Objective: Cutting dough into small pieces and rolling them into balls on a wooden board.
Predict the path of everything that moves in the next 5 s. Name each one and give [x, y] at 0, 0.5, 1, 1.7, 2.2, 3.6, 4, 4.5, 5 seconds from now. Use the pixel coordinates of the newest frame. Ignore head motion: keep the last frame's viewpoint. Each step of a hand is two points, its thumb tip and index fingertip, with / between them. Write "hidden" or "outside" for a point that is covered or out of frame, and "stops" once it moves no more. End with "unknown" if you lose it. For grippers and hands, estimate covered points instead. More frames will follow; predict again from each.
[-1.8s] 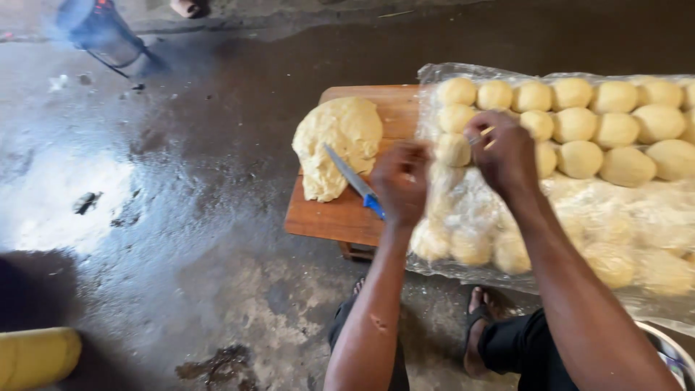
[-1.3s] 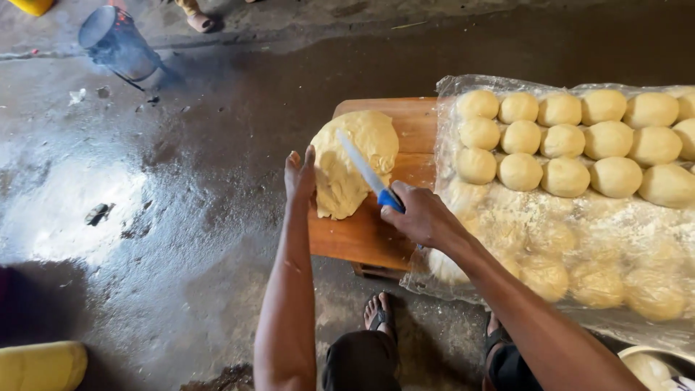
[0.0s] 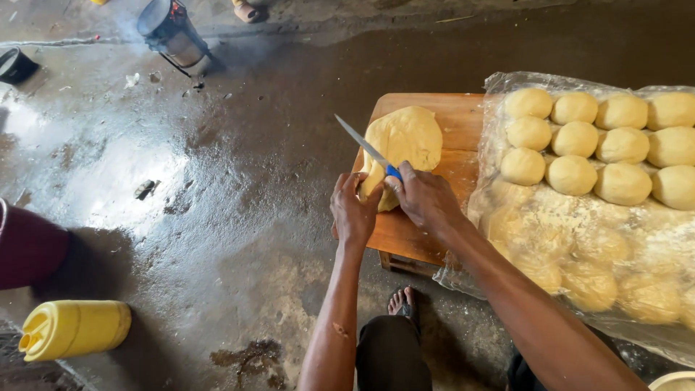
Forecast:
blue-handled knife: [377, 156] [392, 218] [359, 209] [428, 177] [443, 195] stops
small dough ball: hidden [352, 209] [347, 223] [352, 214] [451, 181] [455, 160] [475, 164] [480, 157] [465, 160]
left hand: [381, 188]/[365, 177] [359, 222]/[343, 193] [354, 230]/[343, 215] [354, 211]/[335, 189] [451, 185]/[454, 151] [454, 165]/[453, 128] [484, 170]/[470, 141] [491, 164]/[480, 139] [463, 164]/[463, 133]
right hand: [389, 181]/[400, 174] [405, 244]/[413, 229] [374, 232]/[380, 217] [423, 208]/[435, 187] [453, 196]/[463, 173] [473, 174]/[474, 154] [476, 170]/[483, 151] [482, 171]/[492, 148] [468, 177]/[481, 154]

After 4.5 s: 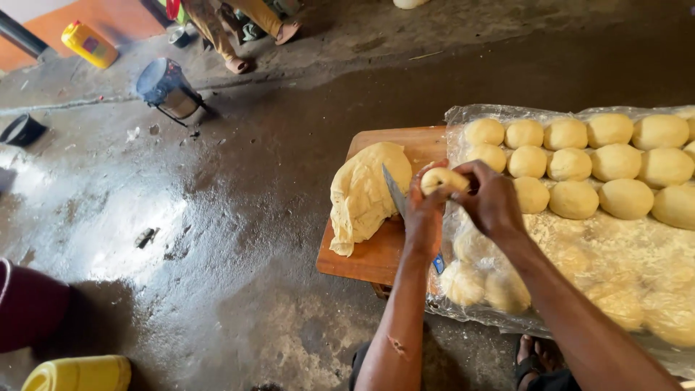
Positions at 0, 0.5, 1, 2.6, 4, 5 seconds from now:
small dough ball: [443, 182] [430, 187] [420, 186] [396, 184] hidden [432, 173]
left hand: [450, 188]/[440, 167] [428, 190]/[425, 163] [426, 187]/[415, 166] [404, 184]/[400, 165] unknown
right hand: [448, 195]/[454, 173] [434, 202]/[443, 180] [433, 195]/[443, 185] [412, 177]/[413, 171] unknown

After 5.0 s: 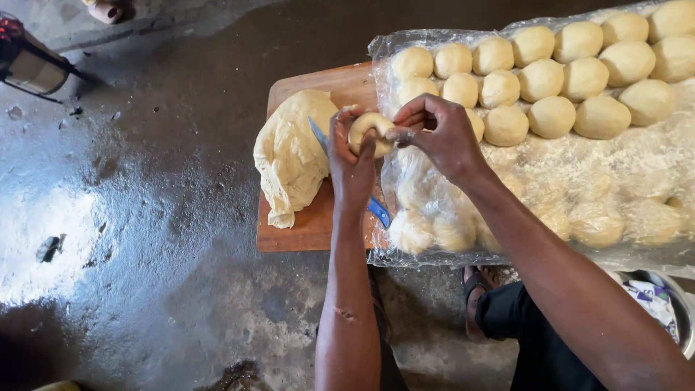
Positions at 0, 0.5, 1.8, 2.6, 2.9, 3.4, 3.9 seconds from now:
blue-handled knife: [350, 174] [350, 174] [350, 174] [350, 174] [350, 174] [335, 178] [301, 153]
small dough ball: [371, 134] [382, 124] [668, 50] outside outside hidden hidden
left hand: [373, 132]/[359, 110] [379, 127]/[370, 101] [348, 123]/[354, 109] [360, 130]/[361, 126] [348, 151]/[345, 144] [276, 163]/[250, 158] [285, 180]/[270, 165]
right hand: [387, 135]/[396, 120] [388, 129]/[398, 113] [633, 64]/[684, 35] [638, 92]/[677, 67] [409, 156]/[408, 142] [338, 203]/[352, 196] [314, 174]/[327, 165]

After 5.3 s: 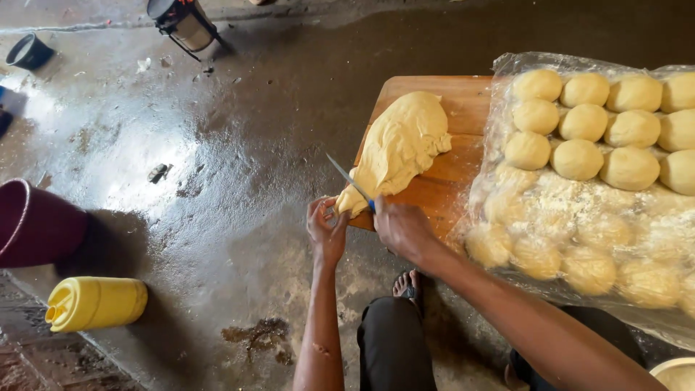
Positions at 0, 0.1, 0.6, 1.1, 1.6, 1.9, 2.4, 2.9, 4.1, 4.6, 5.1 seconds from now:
blue-handled knife: [362, 193] [363, 208] [369, 204] [369, 243] [438, 171] stops
small dough ball: [350, 202] [346, 206] [341, 214] [309, 210] [419, 157] [459, 146] [478, 133] [489, 138] [465, 134] [491, 141] [492, 141]
left hand: [348, 212]/[334, 201] [343, 215]/[330, 200] [353, 218]/[337, 208] [317, 210]/[303, 207] [423, 156]/[422, 132] [462, 150]/[458, 114] [469, 135]/[465, 100] [494, 147]/[493, 124] [476, 135]/[466, 121] [501, 142]/[490, 122] [497, 135]/[488, 117]
right hand: [377, 222]/[380, 210] [386, 235]/[388, 225] [387, 237]/[393, 223] [388, 262]/[397, 250] [435, 155]/[423, 146] [458, 160]/[469, 147] [495, 144]/[497, 132] [486, 148]/[496, 126] [483, 148]/[483, 130] [492, 142]/[506, 128] [493, 142]/[507, 126]

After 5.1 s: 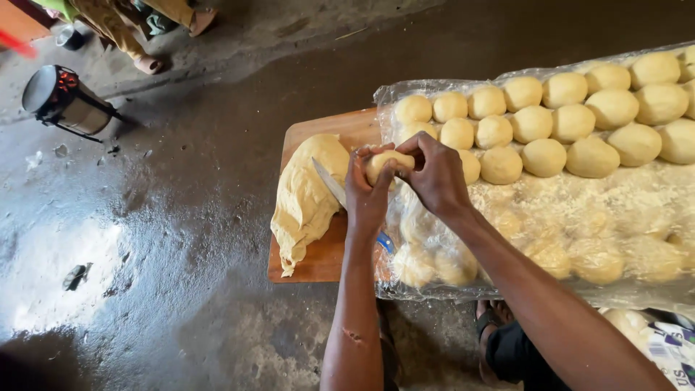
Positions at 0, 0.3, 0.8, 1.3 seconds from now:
small dough ball: [389, 167] [376, 162] stops

